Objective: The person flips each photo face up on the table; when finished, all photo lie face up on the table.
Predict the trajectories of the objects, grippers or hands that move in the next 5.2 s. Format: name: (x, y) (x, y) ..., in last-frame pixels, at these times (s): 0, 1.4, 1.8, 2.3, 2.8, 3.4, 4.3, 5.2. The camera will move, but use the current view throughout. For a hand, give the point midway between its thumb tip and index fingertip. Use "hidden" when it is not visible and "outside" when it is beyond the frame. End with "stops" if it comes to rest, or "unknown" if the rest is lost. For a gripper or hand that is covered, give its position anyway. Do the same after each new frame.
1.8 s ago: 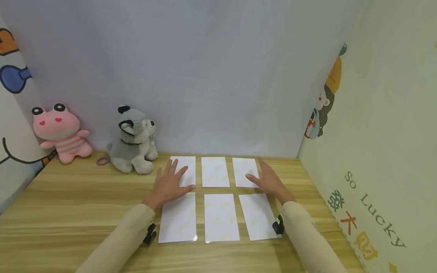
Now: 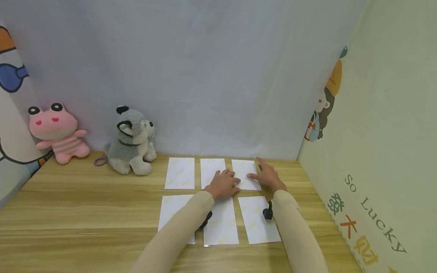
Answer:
left hand: (237, 182) (236, 183) (236, 183) (241, 179) (244, 179) (246, 177) (246, 169) (238, 164)
right hand: (248, 164) (247, 153) (247, 153) (250, 150) (252, 151) (252, 150) stops

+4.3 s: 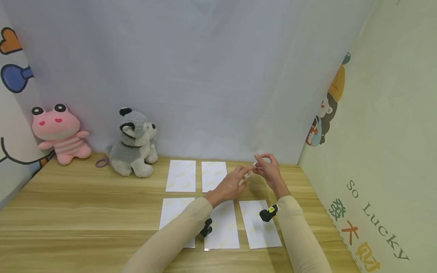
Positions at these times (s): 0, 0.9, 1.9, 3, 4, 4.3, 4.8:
photo of a woman with pink blossoms: (250, 170) (244, 171) (241, 168) (241, 171) (248, 177) stops
left hand: (247, 172) (240, 167) (232, 159) (230, 162) (233, 177) (234, 180) (236, 181)
right hand: (253, 154) (251, 152) (250, 166) (251, 168) (259, 166) (258, 164) (256, 163)

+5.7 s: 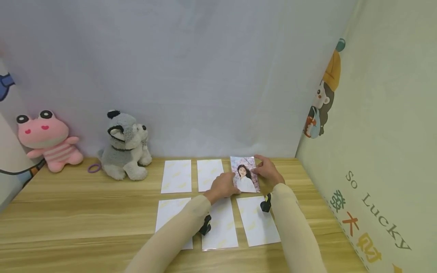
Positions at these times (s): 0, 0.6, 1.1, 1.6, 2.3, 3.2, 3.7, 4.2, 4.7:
left hand: (234, 181) (234, 185) (235, 185) (231, 177) (204, 180) (203, 183) stops
right hand: (249, 162) (248, 163) (249, 164) (247, 159) (233, 157) (217, 160) (215, 158) (216, 152) (215, 153)

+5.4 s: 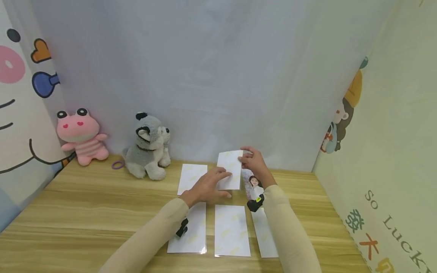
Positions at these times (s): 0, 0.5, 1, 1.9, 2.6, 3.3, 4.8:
left hand: (228, 182) (233, 178) (233, 171) (230, 169) (227, 167) (219, 160) (213, 164)
right hand: (236, 152) (237, 153) (238, 152) (236, 153) (236, 153) (239, 159) (239, 164)

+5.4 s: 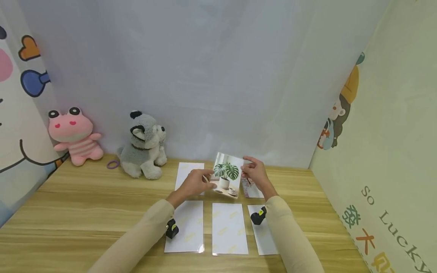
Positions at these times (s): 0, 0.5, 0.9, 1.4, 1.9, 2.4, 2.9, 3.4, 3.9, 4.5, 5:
left hand: (213, 177) (214, 182) (215, 182) (214, 188) (214, 187) (215, 188) (213, 184) (189, 182) (183, 188) stops
right hand: (238, 161) (234, 163) (232, 163) (230, 164) (229, 166) (229, 167) (230, 164) (224, 161) (206, 163) (199, 163) (199, 157)

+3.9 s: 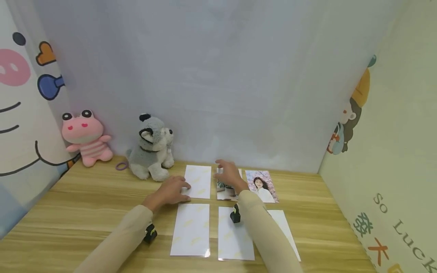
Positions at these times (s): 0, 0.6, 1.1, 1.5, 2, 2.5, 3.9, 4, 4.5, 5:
dark photo with a white back: (197, 182) (197, 182) (197, 180) (197, 179) (198, 179) (201, 177) stops
left hand: (189, 190) (189, 190) (189, 190) (189, 190) (189, 189) (193, 186) (207, 172) (208, 171) (204, 166) (202, 165)
right hand: (213, 166) (206, 166) (206, 159) (204, 160) (205, 158) (210, 156) (213, 156) stops

